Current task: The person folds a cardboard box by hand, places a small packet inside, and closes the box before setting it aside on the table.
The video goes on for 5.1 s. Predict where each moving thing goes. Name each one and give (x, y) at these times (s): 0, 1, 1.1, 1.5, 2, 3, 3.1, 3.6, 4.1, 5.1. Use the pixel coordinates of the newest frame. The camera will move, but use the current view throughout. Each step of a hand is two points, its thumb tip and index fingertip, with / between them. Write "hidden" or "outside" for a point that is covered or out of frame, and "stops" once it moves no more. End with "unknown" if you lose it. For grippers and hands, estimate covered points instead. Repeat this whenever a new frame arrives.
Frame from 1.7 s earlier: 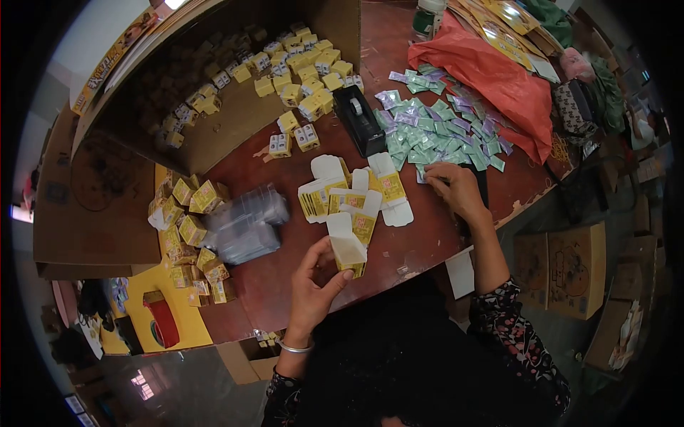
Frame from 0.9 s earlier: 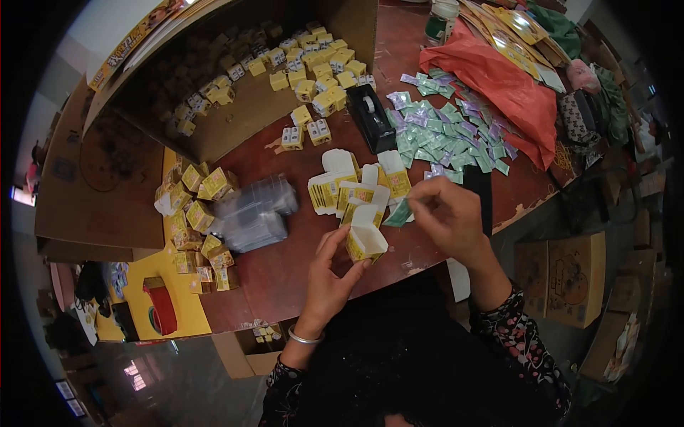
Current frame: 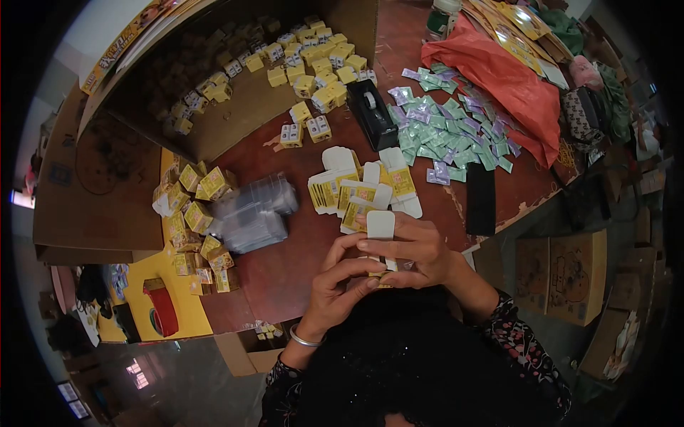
small yellow cardboard box: (379, 267) (371, 261) (372, 261) (371, 265) (369, 259) (169, 206) stops
small yellow cardboard box: (357, 215) (357, 215) (357, 215) (357, 215) (357, 215) (362, 221) (360, 229) (370, 252) (371, 267) (376, 270)
left hand: (376, 282)/(380, 261) (372, 270)/(352, 251) (374, 271)/(353, 250) (370, 269)/(352, 246) (367, 264)/(363, 253) (342, 234)/(331, 221) (352, 235)/(340, 222) (366, 268)/(359, 263) (369, 281)/(353, 258) (375, 284)/(356, 263)
right hand: (380, 285)/(365, 241) (376, 255)/(363, 236) (377, 252)/(363, 235) (375, 261)/(358, 242) (373, 257)/(365, 242) (378, 224)/(382, 209) (378, 227)/(381, 214) (386, 240)/(386, 231) (394, 268)/(384, 237) (379, 272)/(367, 255)

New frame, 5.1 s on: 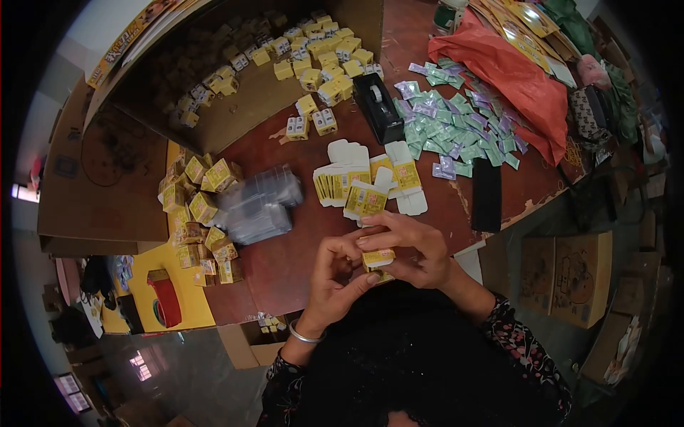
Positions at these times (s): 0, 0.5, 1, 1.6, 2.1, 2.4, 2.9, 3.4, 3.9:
small yellow cardboard box: (377, 262) (372, 261) (379, 260) (378, 262) (372, 253) (375, 258) (356, 240) (376, 235) (393, 233)
small purple packet: hidden (447, 164) (447, 164) (447, 164) (447, 164) (447, 164) (452, 164) (430, 183) hidden
left hand: (377, 277)/(358, 255) (377, 274)/(356, 246) (380, 272)/(365, 238) (380, 269)/(372, 240) (377, 268)/(371, 241) (388, 272)/(354, 214) (369, 256)/(349, 215) (381, 256)/(365, 222) (409, 250)/(401, 218)
right hand: (381, 264)/(370, 247) (377, 260)/(373, 248) (386, 247)/(383, 245) (383, 247)/(382, 244) (384, 260)/(378, 241) (395, 265)/(376, 233) (450, 172)/(451, 155) (441, 182)/(440, 172) (422, 224)/(430, 228)

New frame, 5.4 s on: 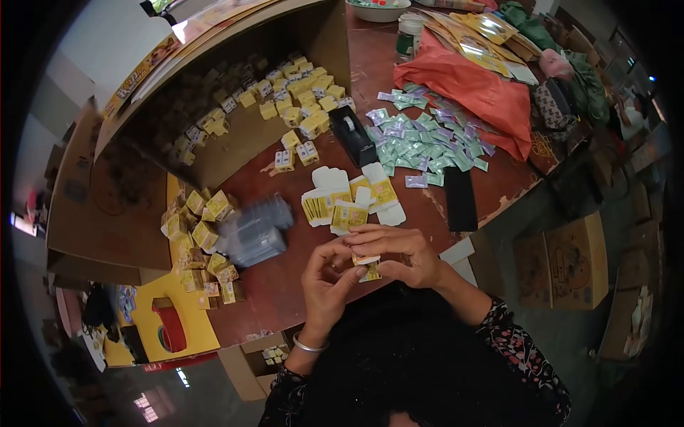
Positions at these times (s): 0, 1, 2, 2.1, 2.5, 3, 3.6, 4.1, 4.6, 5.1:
small yellow cardboard box: (367, 267) (351, 254) (180, 233) (181, 232) (188, 229) stops
small yellow cardboard box: (349, 217) (349, 217) (347, 219) (348, 219) (353, 237) (354, 254) (364, 263) (352, 258) stops
left hand: (364, 270)/(350, 253) (344, 251)/(337, 236) (181, 229)/(171, 221) (213, 227)/(202, 217) (340, 240)/(335, 238) (350, 263)/(338, 245) (357, 272)/(351, 254) (349, 263)/(329, 246) (354, 263)/(335, 245) (350, 259)/(343, 241)
right hand: (373, 266)/(358, 254) (349, 247)/(337, 232) (379, 214)/(374, 200) (369, 226)/(367, 208) (364, 229)/(364, 221) (368, 248)/(356, 219) (357, 262)/(341, 240) (353, 259)/(338, 241) (356, 247)/(342, 237) (357, 254)/(340, 237)

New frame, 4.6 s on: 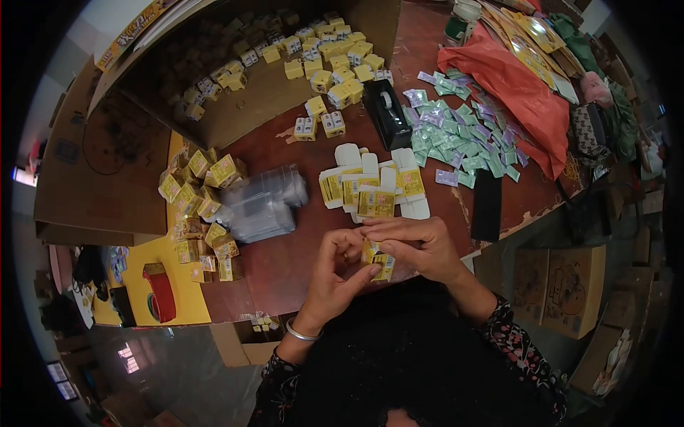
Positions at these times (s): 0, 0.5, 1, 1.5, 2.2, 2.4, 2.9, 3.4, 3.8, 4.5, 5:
small yellow cardboard box: (377, 259) (373, 263) (369, 260) (393, 209) (374, 241) (377, 232) (382, 240) (389, 265) (381, 255) stops
small purple packet: (447, 178) (447, 178) (447, 178) (447, 178) (434, 180) (425, 202) (380, 241) hidden hidden hidden hidden
left hand: (377, 267)/(359, 243) (374, 262)/(370, 242) (370, 258)/(363, 238) (365, 245)/(323, 192) (375, 260)/(363, 215) (380, 254)/(363, 216) (379, 265)/(368, 224) (385, 277)/(390, 258) (377, 267)/(358, 246) (382, 264)/(364, 241) (381, 264)/(370, 241)
right hand: (383, 250)/(370, 237) (384, 258)/(368, 238) (383, 258)/(368, 236) (407, 232)/(409, 210) (435, 186)/(442, 183) (418, 209)/(427, 213) (412, 249)/(403, 206) (386, 269)/(371, 238) (381, 269)/(366, 237) (386, 249)/(369, 234) (384, 258)/(368, 230)

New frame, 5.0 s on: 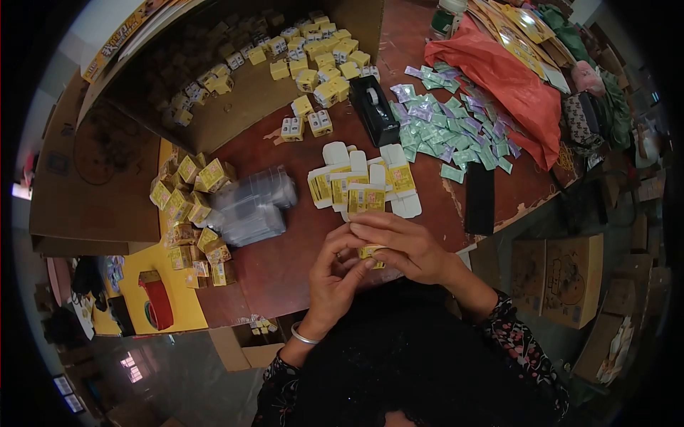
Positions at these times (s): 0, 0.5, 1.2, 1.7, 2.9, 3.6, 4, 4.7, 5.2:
small yellow cardboard box: (372, 255) (371, 248) (369, 236) (361, 236) (163, 194) (174, 164) stops
small yellow cardboard box: (366, 199) (366, 199) (366, 199) (366, 199) (366, 199) (369, 210) (361, 247) (375, 259) (371, 260)
left hand: (372, 263)/(359, 240) (373, 261)/(369, 245) (370, 260)/(361, 226) (368, 257)/(362, 227) (179, 200)/(163, 187) (350, 230)/(335, 221) (362, 266)/(355, 227) (382, 283)/(372, 257) (375, 272)/(348, 251)
right hand: (374, 257)/(356, 229) (383, 254)/(383, 250) (379, 256)/(385, 236) (370, 261)/(368, 234) (384, 216)/(384, 194) (374, 232)/(374, 185) (374, 277)/(379, 219) (382, 274)/(363, 243) (379, 267)/(365, 249)

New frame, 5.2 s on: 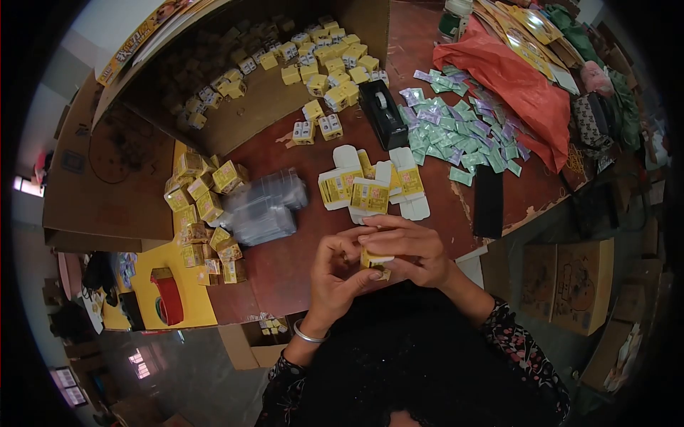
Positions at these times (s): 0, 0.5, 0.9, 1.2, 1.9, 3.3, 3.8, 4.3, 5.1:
small yellow cardboard box: (375, 259) (374, 257) (380, 259) (379, 261) (374, 257) (373, 239) (364, 241) (375, 248) (387, 268)
small green packet: hidden hidden hidden hidden hidden (411, 220) (367, 228) (376, 249) hidden
left hand: (380, 272)/(354, 251) (381, 272)/(357, 250) (385, 274)/(365, 248) (382, 270)/(365, 243) (383, 267)/(372, 235) (381, 258)/(363, 221) (375, 255)/(351, 222) (380, 271)/(356, 230) (385, 282)/(386, 263)
right hand: (383, 267)/(370, 248) (382, 255)/(372, 241) (388, 244)/(387, 240) (385, 249)/(386, 247) (385, 263)/(377, 243) (413, 220)/(410, 214) (378, 237)/(383, 234) (387, 274)/(377, 208) (381, 276)/(368, 239)

